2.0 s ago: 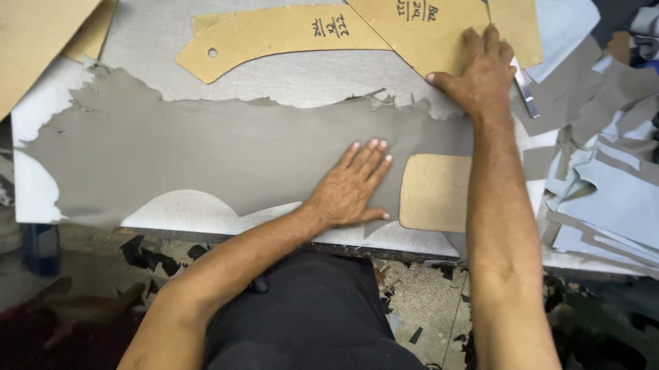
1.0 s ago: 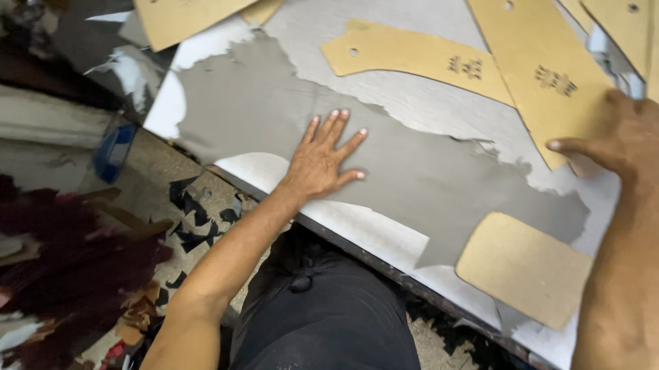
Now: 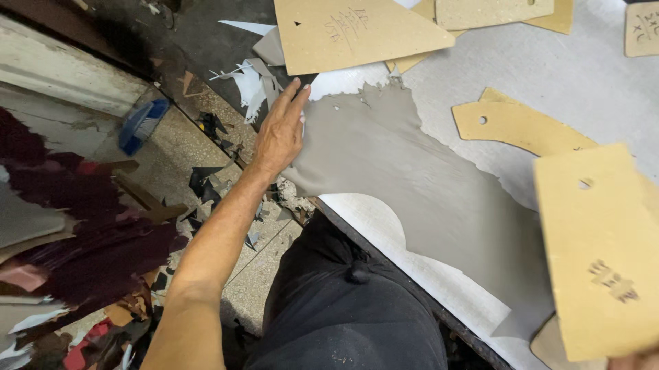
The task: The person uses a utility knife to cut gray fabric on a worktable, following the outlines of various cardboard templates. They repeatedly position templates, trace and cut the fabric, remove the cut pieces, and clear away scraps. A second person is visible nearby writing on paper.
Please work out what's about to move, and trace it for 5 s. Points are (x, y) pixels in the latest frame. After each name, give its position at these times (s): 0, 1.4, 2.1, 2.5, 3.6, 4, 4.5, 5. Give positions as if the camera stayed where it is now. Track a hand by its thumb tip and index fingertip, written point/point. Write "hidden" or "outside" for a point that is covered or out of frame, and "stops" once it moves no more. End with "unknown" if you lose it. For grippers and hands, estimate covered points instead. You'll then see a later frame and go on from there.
tapered cardboard template: (602, 252) (292, 112) (398, 186) (419, 179) (404, 169) (415, 170) (405, 167) (393, 160)
left hand: (304, 115)/(307, 85) (272, 108)/(260, 87) (357, 128)/(366, 112) (349, 188)/(351, 165) (334, 177)/(340, 151) (340, 177)/(342, 149) (338, 180)/(339, 151) (330, 161)/(359, 137)
right hand: outside (382, 246)/(378, 225) (440, 255)/(443, 244) (468, 244)/(479, 230) (459, 240)/(472, 223) (462, 235)/(476, 219) (462, 237)/(473, 222) (449, 228)/(465, 212)

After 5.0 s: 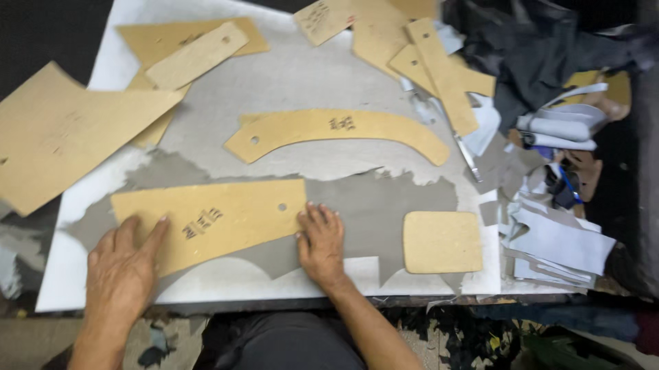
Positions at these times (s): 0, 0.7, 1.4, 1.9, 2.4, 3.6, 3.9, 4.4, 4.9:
tapered cardboard template: (211, 219) (211, 215) (216, 216) (226, 211) (229, 221) (236, 221) (235, 223) (247, 219) (248, 217)
metal utility knife: (468, 159) (469, 144) (249, 186) (145, 190) (335, 183) (336, 255) (237, 257) (152, 232) (185, 303)
left hand: (149, 262)/(162, 222) (213, 238)/(165, 199) (231, 234)/(165, 203) (230, 235)/(148, 203) (221, 241)/(132, 209) (286, 213)/(302, 206) (194, 194)/(186, 195) (211, 195)/(202, 194) (197, 231)/(225, 199)
right hand: (301, 237)/(302, 216) (470, 150)/(471, 143) (268, 191)/(252, 179) (172, 193)/(148, 185) (356, 194)/(334, 178) (339, 270)/(340, 252) (238, 277)/(237, 260) (153, 234)/(152, 224) (194, 322)/(189, 300)

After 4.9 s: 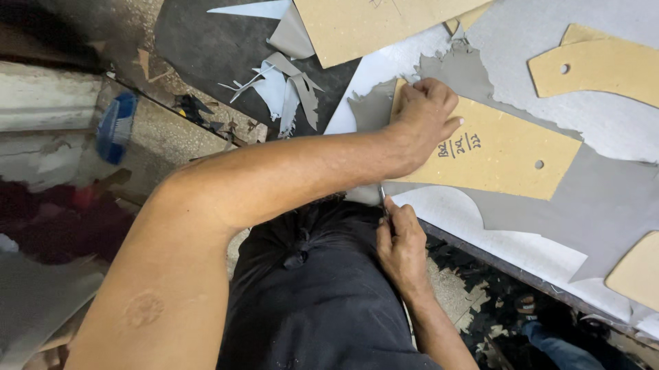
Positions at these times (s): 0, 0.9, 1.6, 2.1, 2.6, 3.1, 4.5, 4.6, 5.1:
tapered cardboard template: (479, 146) (453, 138) (398, 203) outside hidden hidden hidden hidden hidden
metal utility knife: (384, 200) (562, 203) (439, 232) (376, 247) (445, 283) (531, 117) outside outside outside
tapered gray fabric piece with pale blue back: hidden hidden hidden hidden (443, 153) (438, 135) (509, 160) (519, 155) (528, 172)
left hand: (415, 135)/(458, 112) (367, 134)/(428, 113) (322, 224)/(314, 201) outside (315, 273)/(307, 260) (430, 175)/(431, 159) (541, 218)/(572, 183) (544, 218)/(581, 183) (543, 214)/(579, 176)
right hand: (387, 221)/(390, 200) (578, 223)/(557, 197) (473, 183)/(484, 160) (359, 228)/(359, 220) (450, 265)/(445, 250) (513, 127)/(531, 119) (639, 176)/(656, 174) outside outside

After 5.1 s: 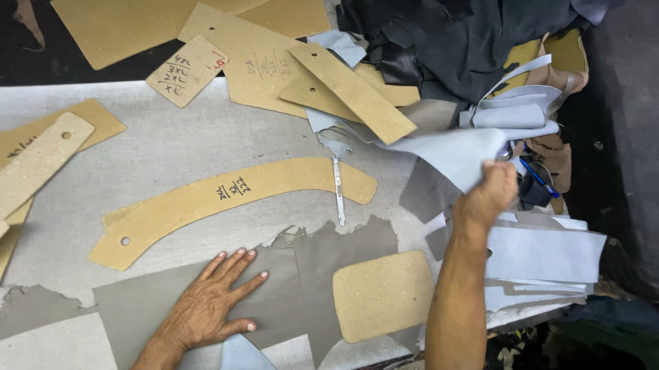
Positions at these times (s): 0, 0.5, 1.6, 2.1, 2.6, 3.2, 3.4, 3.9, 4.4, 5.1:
large ragged gray fabric sheet: (319, 272) (319, 272) (319, 272) (319, 272) (319, 272) (312, 280) (313, 275) (305, 288) (312, 282) (313, 276)
tapered gray fabric piece with pale blue back: (201, 313) (201, 304) (245, 286) (626, 277) (537, 246) stops
pale blue fabric piece: (453, 152) (357, 305) (176, 309) (583, 272) hidden hidden hidden hidden hidden hidden
rounded rectangular cardboard template: (384, 295) (384, 295) (384, 295) (384, 295) (384, 295) (384, 295) (384, 295) (384, 295) (406, 274) (523, 286)
ragged gray fabric scrap with thin tail: (36, 308) (36, 308) hidden hidden hidden (53, 305) (64, 301) (60, 310) (55, 307) (55, 307)
left hand: (261, 328)/(266, 272) (323, 304)/(330, 300) (168, 298)/(161, 281) (577, 246)/(577, 230) (345, 215)/(348, 203) (207, 286)/(184, 278) (238, 274)/(223, 271) (198, 275)/(189, 266) (240, 271)/(229, 270) (402, 314)/(386, 261)
right hand: (486, 165)/(488, 171) (310, 358)/(314, 351) (327, 313)/(327, 300) (420, 366)/(421, 356) (430, 345)/(428, 340) (355, 305)/(351, 296) (298, 348)/(305, 322) outside (440, 284)/(467, 266) (516, 341)/(527, 313)

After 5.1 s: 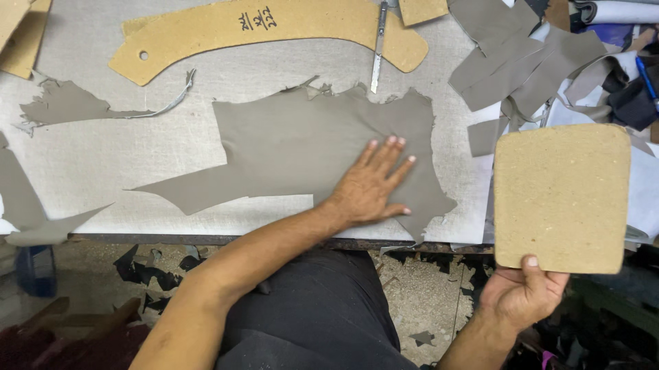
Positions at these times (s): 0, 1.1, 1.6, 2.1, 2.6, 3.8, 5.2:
rounded rectangular cardboard template: (561, 198) (392, 162) (380, 158) (393, 158) (401, 160) (475, 155) (475, 155)
long narrow cardboard strip template: (422, 10) (422, 10) (422, 10) (422, 10) (422, 10) (422, 10) outside
left hand: (409, 209)/(408, 155) (241, 179)/(225, 142) (201, 173)/(205, 156) (210, 173)/(212, 159) (218, 172)/(220, 160) (214, 179)/(214, 168) (197, 169)/(195, 164)
right hand: (526, 258)/(552, 233) (407, 216)/(392, 221) (364, 214)/(368, 201) (374, 200)/(411, 178) (395, 197)/(442, 176) (381, 129)/(406, 97) (559, 77)/(583, 60)

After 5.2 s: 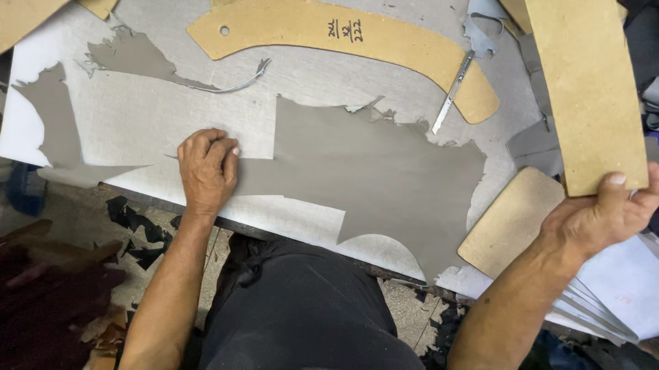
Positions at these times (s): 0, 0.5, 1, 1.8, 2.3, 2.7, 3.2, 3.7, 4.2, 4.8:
long narrow cardboard strip template: (587, 87) (610, 177) (584, 215) (573, 213) (587, 218) (582, 215) (564, 198) (587, 180) (545, 137) (374, 146)
wide angular cardboard template with triangular hole: (26, 15) hidden hidden (345, 165) (342, 167) (345, 170) (340, 162) (342, 145) (142, 13) (132, 14)
right hand: (610, 175)/(638, 166) (599, 278)/(627, 277) (566, 314)/(586, 304) (563, 297)/(588, 299) (564, 301)/(583, 295) (559, 300)/(582, 291) (556, 289)/(573, 284) (569, 281)/(597, 283) (546, 239)/(562, 225) (446, 165)/(462, 147)

